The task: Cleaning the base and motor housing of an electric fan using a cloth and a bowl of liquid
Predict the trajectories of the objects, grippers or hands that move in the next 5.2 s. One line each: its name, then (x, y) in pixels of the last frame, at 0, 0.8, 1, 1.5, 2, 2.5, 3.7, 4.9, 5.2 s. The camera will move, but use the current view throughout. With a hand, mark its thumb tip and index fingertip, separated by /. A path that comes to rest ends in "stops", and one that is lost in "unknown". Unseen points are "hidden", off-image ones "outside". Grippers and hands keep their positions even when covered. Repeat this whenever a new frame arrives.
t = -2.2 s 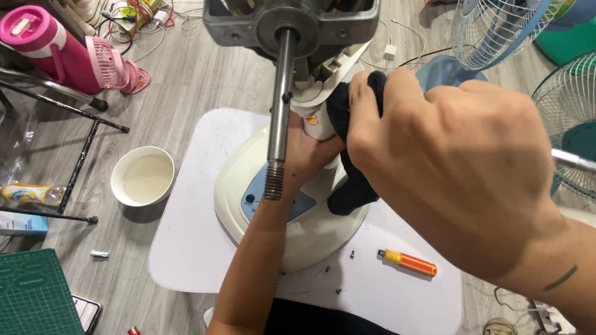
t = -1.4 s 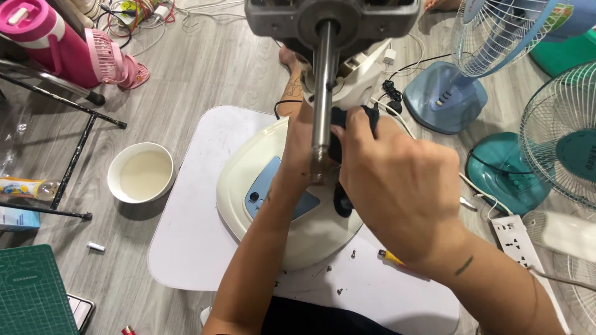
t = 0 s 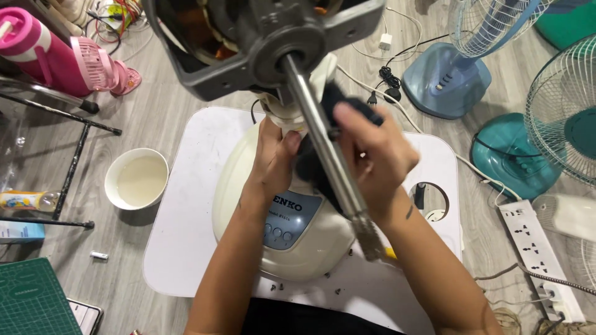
cream Senko stand fan: (291, 163) (292, 155) (291, 155) (295, 155) (288, 152) (288, 152) (288, 152) (323, 146) (328, 115)
black cloth: (326, 140) (323, 170) (320, 166) (350, 177) (354, 179) (230, 193) (104, 141) (242, 105) (273, 175)
metal screwdriver shaft: hidden hidden hidden hidden hidden (387, 197) (422, 220) stops
left hand: (296, 134)/(311, 98) (290, 128)/(302, 75) (289, 130)/(300, 71) (297, 133)/(295, 98) (299, 180)/(284, 147) (153, 181)/(157, 160) (68, 134)/(76, 124) (294, 212)/(251, 166) (283, 181)/(265, 148)
right hand: (340, 120)/(331, 110) (350, 145)/(333, 149) (333, 142)/(319, 135) (386, 160)/(394, 153) (374, 163)/(368, 137) (398, 214)/(383, 193) (107, 164)/(104, 96) (263, 108)/(232, 84) (262, 173)/(252, 143)

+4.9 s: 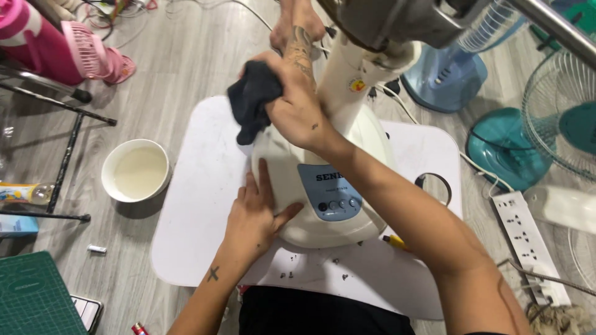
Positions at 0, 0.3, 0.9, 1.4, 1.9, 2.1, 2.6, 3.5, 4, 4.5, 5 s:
cream Senko stand fan: (331, 140) (338, 108) (356, 112) (415, 104) (443, 104) (448, 107) (438, 118) (412, 136) stops
black cloth: (253, 98) (298, 170) (510, 225) (431, 209) (462, 246) (492, 262) (454, 256) (508, 262) (509, 252) (509, 241) (514, 219)
white bowl: (136, 170) (136, 170) (136, 170) (136, 170) (136, 170) (136, 170) (136, 170) (136, 170) (135, 174) (111, 170) (83, 142)
metal screwdriver shaft: (428, 212) (428, 212) (428, 212) (436, 215) (443, 217) (467, 231) (409, 242) (409, 250) stops
left hand: (302, 206)/(258, 161) (289, 175)/(271, 142) (352, 114)/(321, 55) (423, 114)/(411, 45) (438, 109)/(448, 44) (443, 112)/(457, 45) (441, 123)/(441, 56) (67, 142)/(50, 132) (115, 189)/(118, 188) (88, 193)/(97, 191) (27, 160)/(44, 158)
right hand: (274, 102)/(244, 76) (286, 168)/(278, 137) (498, 212)/(493, 187) (437, 226)/(438, 206) (472, 257)/(474, 248) (512, 271)/(504, 251) (457, 266)/(450, 243) (570, 240)/(545, 247) unknown

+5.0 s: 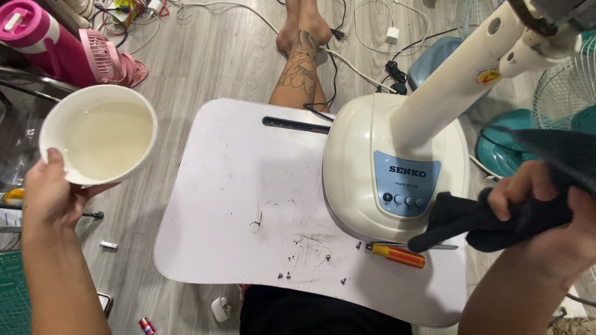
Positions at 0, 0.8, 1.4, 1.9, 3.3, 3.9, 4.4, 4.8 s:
black cloth: (517, 205) (285, 77) (279, 158) (278, 176) (267, 136) (268, 173) stops
white bowl: (99, 134) (276, 173) (280, 168) (279, 163) stops
left hand: (48, 150)/(64, 149) (239, 148)/(252, 151) (242, 153)/(249, 148) (237, 161)/(240, 151) (227, 157)/(231, 147) (239, 153)/(245, 146) stops
right hand: (571, 188)/(549, 182) (261, 93)/(286, 22) (291, 151)/(264, 129) (298, 188)/(285, 174) (283, 109)/(273, 98) (283, 177)/(276, 173) (286, 179)/(286, 181) (289, 177)/(282, 166)

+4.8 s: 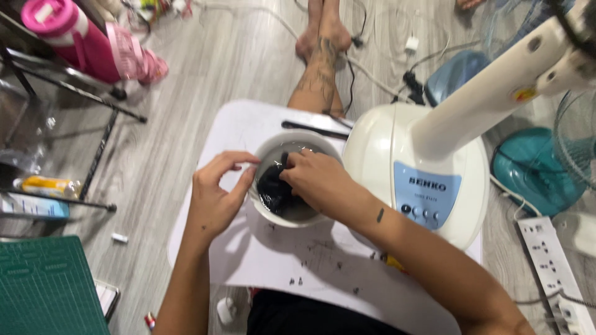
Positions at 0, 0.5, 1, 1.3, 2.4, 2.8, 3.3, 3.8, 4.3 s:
black cloth: (275, 184) (277, 187) (280, 191) (281, 189) (279, 186) (278, 193) (290, 180) (302, 171) (300, 164)
left hand: (252, 168)/(258, 163) (251, 167)/(259, 163) (223, 138)/(229, 134) (211, 144)/(205, 130) (196, 146)/(200, 166) (196, 151)/(202, 169) (194, 156)/(202, 173) (271, 172)/(268, 145) (287, 208)/(296, 142)
right hand: (297, 191)/(292, 179) (304, 197)/(293, 178) (300, 186)/(294, 184) (302, 185)/(294, 182) (300, 187)/(294, 179) (294, 191)/(289, 185) (304, 163)/(300, 159) (319, 131)/(310, 129) (309, 129)/(301, 129)

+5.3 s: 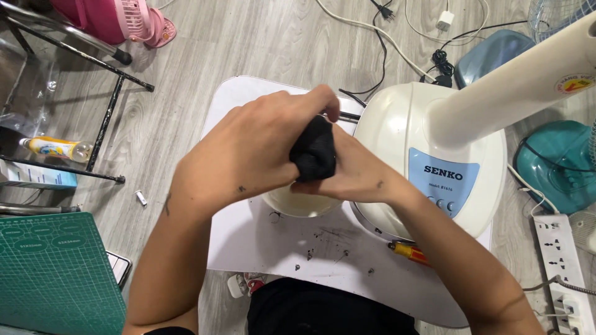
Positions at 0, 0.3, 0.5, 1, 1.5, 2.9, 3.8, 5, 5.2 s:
black cloth: (315, 151) (314, 138) (304, 142) (299, 142) (298, 141) (300, 138) (295, 141) (304, 165) (304, 166)
left hand: (290, 163)/(325, 116) (303, 150)/(329, 112) (298, 151)/(318, 120) (289, 151)/(305, 122) (283, 151)/(301, 121) (296, 144)/(310, 117) (275, 181)/(285, 112) (303, 181)/(291, 176) (300, 177)/(292, 175)
right hand: (300, 193)/(295, 147) (303, 191)/(297, 148) (303, 188)/(296, 148) (330, 162)/(323, 141) (331, 170)/(323, 152) (306, 176)/(290, 156) (310, 162)/(310, 153) (325, 143)/(320, 147) (326, 143)/(321, 148)

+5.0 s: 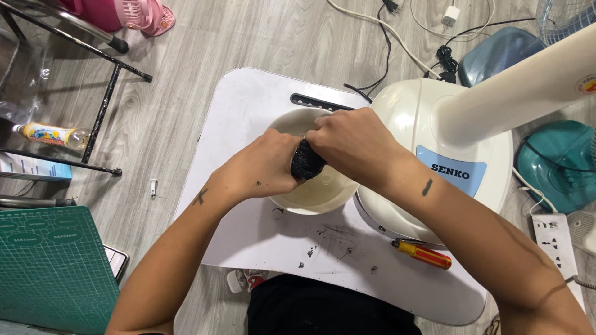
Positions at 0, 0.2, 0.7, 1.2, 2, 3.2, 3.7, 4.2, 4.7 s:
black cloth: (306, 160) (306, 161) (310, 161) (314, 160) (312, 157) hidden (306, 152) (320, 143) (308, 142)
left hand: (305, 176)/(293, 170) (302, 172)/(294, 170) (297, 167)/(294, 164) (306, 165)/(300, 163) (325, 161)/(318, 145) (321, 158)/(311, 157) (314, 177)/(314, 138) (302, 149)/(309, 124) (293, 132)/(296, 106)
right hand: (329, 138)/(323, 141) (330, 138)/(324, 143) (335, 135)/(326, 145) (340, 135)/(331, 146) (335, 145)/(328, 147) (321, 162)/(323, 147) (331, 160)/(330, 137) (335, 168)/(339, 171) (306, 161)/(304, 100)

